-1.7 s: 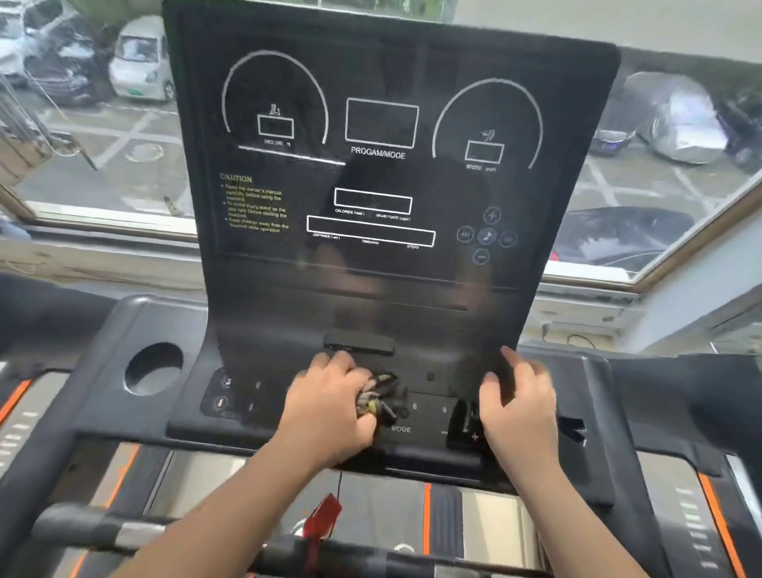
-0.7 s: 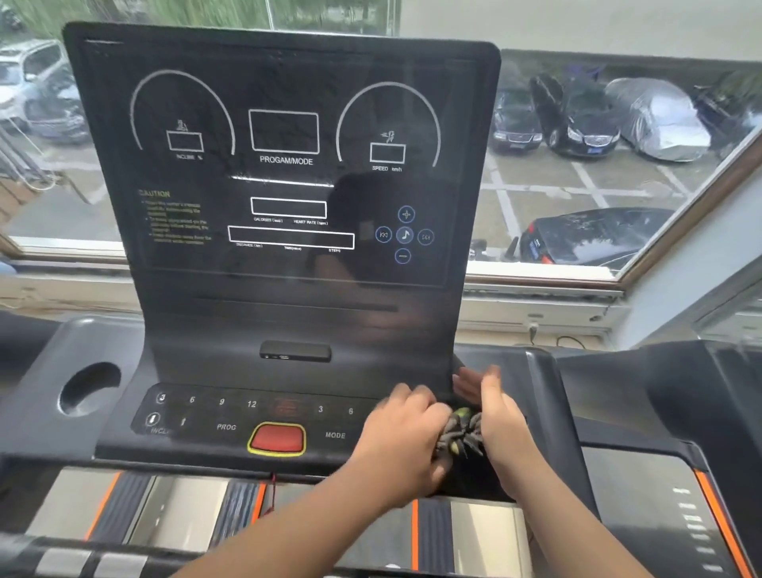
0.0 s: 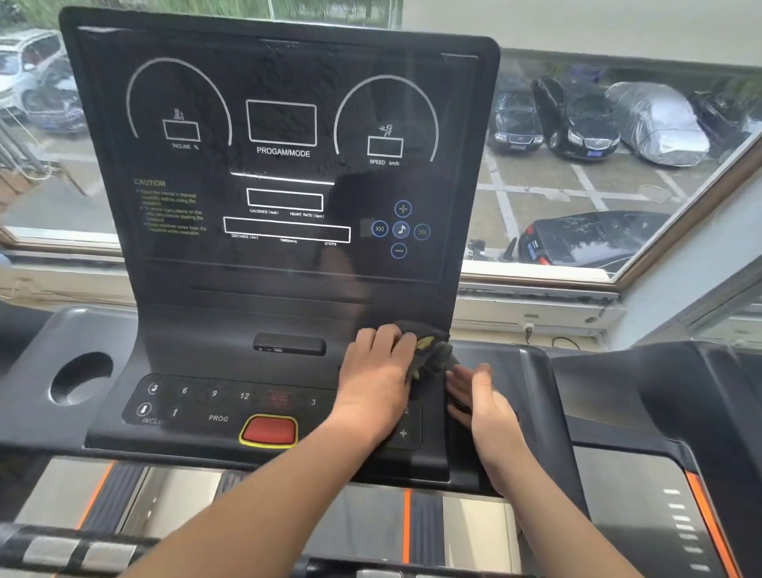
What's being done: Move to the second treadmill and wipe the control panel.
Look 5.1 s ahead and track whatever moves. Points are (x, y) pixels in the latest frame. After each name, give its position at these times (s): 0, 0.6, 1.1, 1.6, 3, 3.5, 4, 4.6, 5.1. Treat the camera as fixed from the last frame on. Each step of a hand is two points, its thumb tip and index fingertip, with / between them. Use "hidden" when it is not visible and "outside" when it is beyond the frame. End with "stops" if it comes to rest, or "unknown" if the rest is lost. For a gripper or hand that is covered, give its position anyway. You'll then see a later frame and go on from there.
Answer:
green and dark gray cleaning cloth: (425, 353) (408, 432) (443, 422) (409, 368) (408, 388) (419, 402) (397, 411) (211, 386) (127, 325)
left hand: (398, 382)/(403, 348) (404, 429)/(382, 427) (431, 435)/(421, 422) (409, 404)/(405, 370) (418, 448)/(421, 402) (443, 466)/(423, 419) (387, 434)/(387, 396) (203, 379)/(220, 372) (123, 341)/(124, 319)
right hand: (480, 369)/(452, 367) (478, 368)/(452, 369) (478, 360)/(444, 365) (474, 363)/(444, 366) (473, 360)/(436, 366) (473, 356)/(440, 366) (449, 376)/(438, 375) (289, 350)/(274, 356) (229, 342)/(219, 355)

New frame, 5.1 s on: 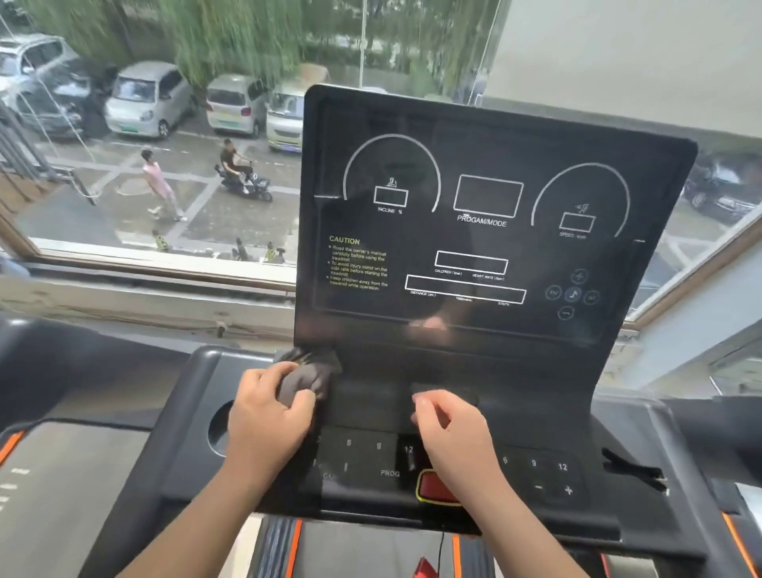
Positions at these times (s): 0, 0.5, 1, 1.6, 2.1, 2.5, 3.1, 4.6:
green and dark gray cleaning cloth: (305, 375) (319, 286) (450, 282) (354, 313) (323, 324) (344, 246) (353, 167) (452, 292)
left hand: (305, 393)/(299, 369) (329, 317)/(308, 287) (446, 321)/(441, 280) (297, 329)/(301, 311) (288, 342)/(298, 323) (294, 342)/(296, 324) (288, 332)/(304, 325) (453, 126)/(451, 72)
right hand: (423, 399)/(412, 411) (453, 339)/(439, 345) (457, 320)/(450, 307) (393, 335)/(361, 297) (363, 347)/(343, 320) (359, 278)/(355, 247) (372, 187)/(369, 153) (463, 326)/(467, 289)

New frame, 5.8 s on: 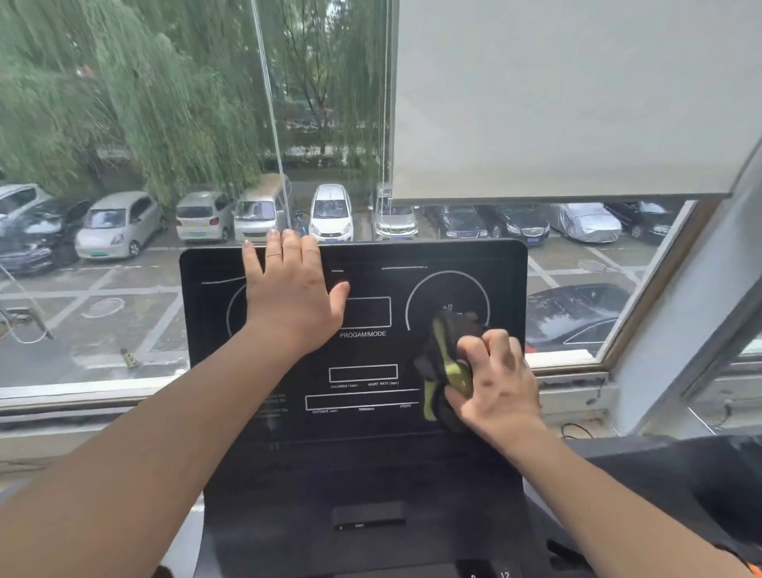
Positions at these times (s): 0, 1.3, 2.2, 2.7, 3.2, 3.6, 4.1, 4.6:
green and dark gray cleaning cloth: (446, 367) (465, 522) outside (233, 566) (275, 425) (407, 452) (539, 460) (523, 457)
left hand: (345, 277)/(304, 232) (339, 508)/(343, 465) outside/(275, 577) outside/(225, 548) (286, 465)/(259, 413) (415, 491)/(393, 440) (532, 493)/(520, 444) (512, 490)/(511, 432)
right hand: (445, 396)/(463, 351) (461, 520)/(483, 485) (277, 565)/outside (258, 515)/(258, 541) (413, 453)/(405, 467) (530, 417)/(513, 424) (569, 426)/(543, 432) (593, 448)/(566, 449)

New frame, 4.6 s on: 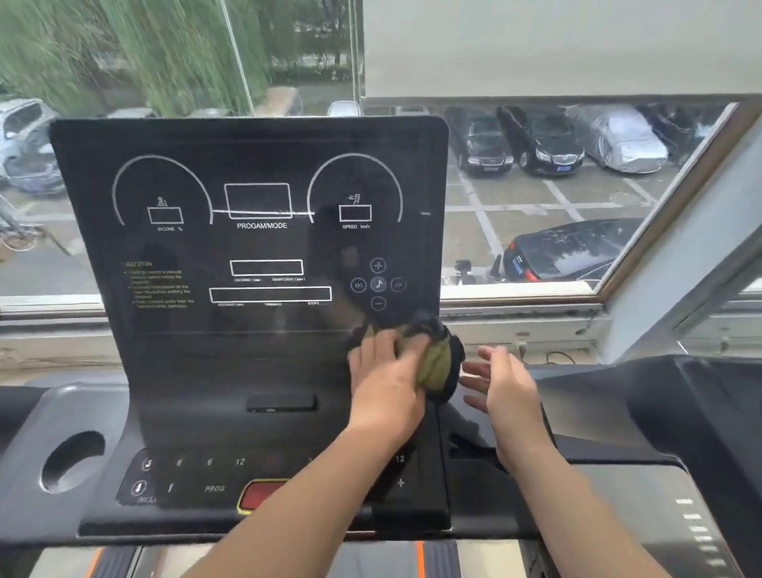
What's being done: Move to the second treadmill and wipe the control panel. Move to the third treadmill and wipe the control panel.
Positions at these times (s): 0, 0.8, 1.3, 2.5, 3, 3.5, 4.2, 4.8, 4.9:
green and dark gray cleaning cloth: (429, 358) (401, 415) (415, 538) (127, 499) (197, 334) (135, 414) (197, 541) outside outside
left hand: (413, 386)/(421, 334) (399, 445)/(396, 409) (405, 554)/(394, 534) (107, 532)/(114, 517) (178, 367)/(193, 328) (111, 424)/(124, 406) (142, 563)/(162, 552) outside outside
right hand: (496, 351)/(472, 351) (456, 407)/(448, 425) (445, 417)/(426, 421) (213, 454)/(199, 449) (231, 435)/(217, 428) (198, 425)/(188, 423) (286, 510)/(267, 510) outside outside

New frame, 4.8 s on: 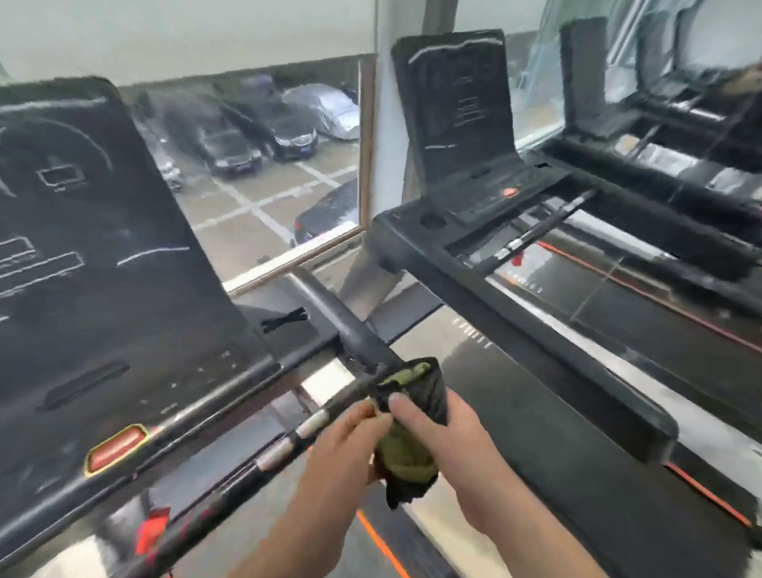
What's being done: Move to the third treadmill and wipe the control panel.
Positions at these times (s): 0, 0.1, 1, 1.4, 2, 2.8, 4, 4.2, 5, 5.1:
green and dark gray cleaning cloth: (408, 429) (494, 444) outside outside outside (751, 229) (478, 104) (452, 69) (448, 120) (451, 123)
left hand: (385, 423)/(397, 413) (465, 439)/(487, 427) outside outside outside (755, 221)/(729, 226) (482, 88)/(467, 102) (454, 55)/(444, 64) (452, 130)/(445, 106) (452, 134)/(451, 111)
right hand: (388, 398)/(393, 399) (483, 400)/(480, 409) outside outside outside (743, 198)/(749, 212) (492, 28)/(486, 42) (470, 32)/(459, 38) (464, 37)/(455, 34) (463, 39)/(454, 34)

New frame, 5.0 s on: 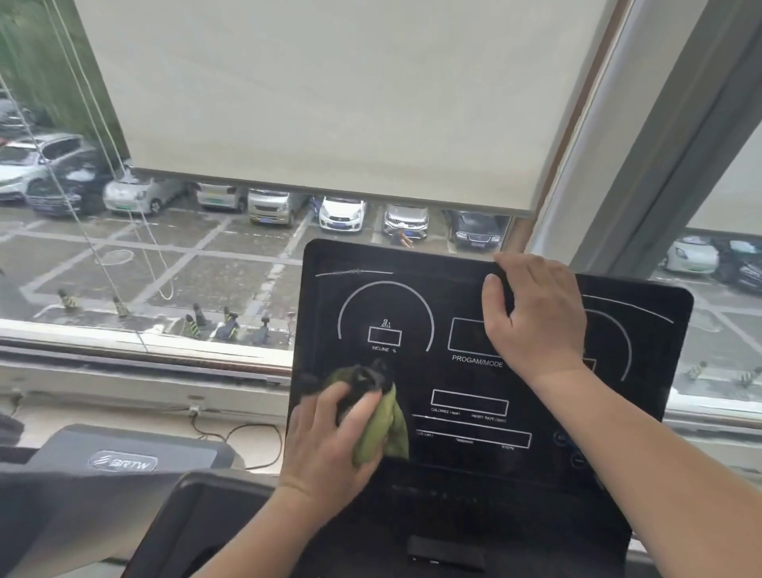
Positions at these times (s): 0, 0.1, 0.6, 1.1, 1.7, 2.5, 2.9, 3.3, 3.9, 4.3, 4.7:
green and dark gray cleaning cloth: (371, 415) (370, 426) (387, 438) (410, 403) (367, 255) (445, 320) (456, 359) (493, 402) (522, 303) (562, 317) (594, 298)
left hand: (377, 437)/(374, 387) (363, 448)/(384, 403) (384, 453)/(403, 411) (400, 417)/(426, 372) (377, 265)/(339, 228) (420, 339)/(434, 277) (422, 376)/(457, 316) (463, 412)/(508, 367) (501, 325)/(511, 258) (531, 340)/(562, 272) (562, 325)/(589, 259)
right hand: (495, 278)/(497, 261) (494, 280)/(497, 260) (494, 282)/(499, 263) (517, 289)/(508, 259) (558, 289)/(546, 270) (562, 291)/(546, 268) (581, 295)/(565, 267) (625, 300)/(610, 277) (649, 303)/(618, 280) (667, 298)/(638, 273) (710, 291)/(652, 283)

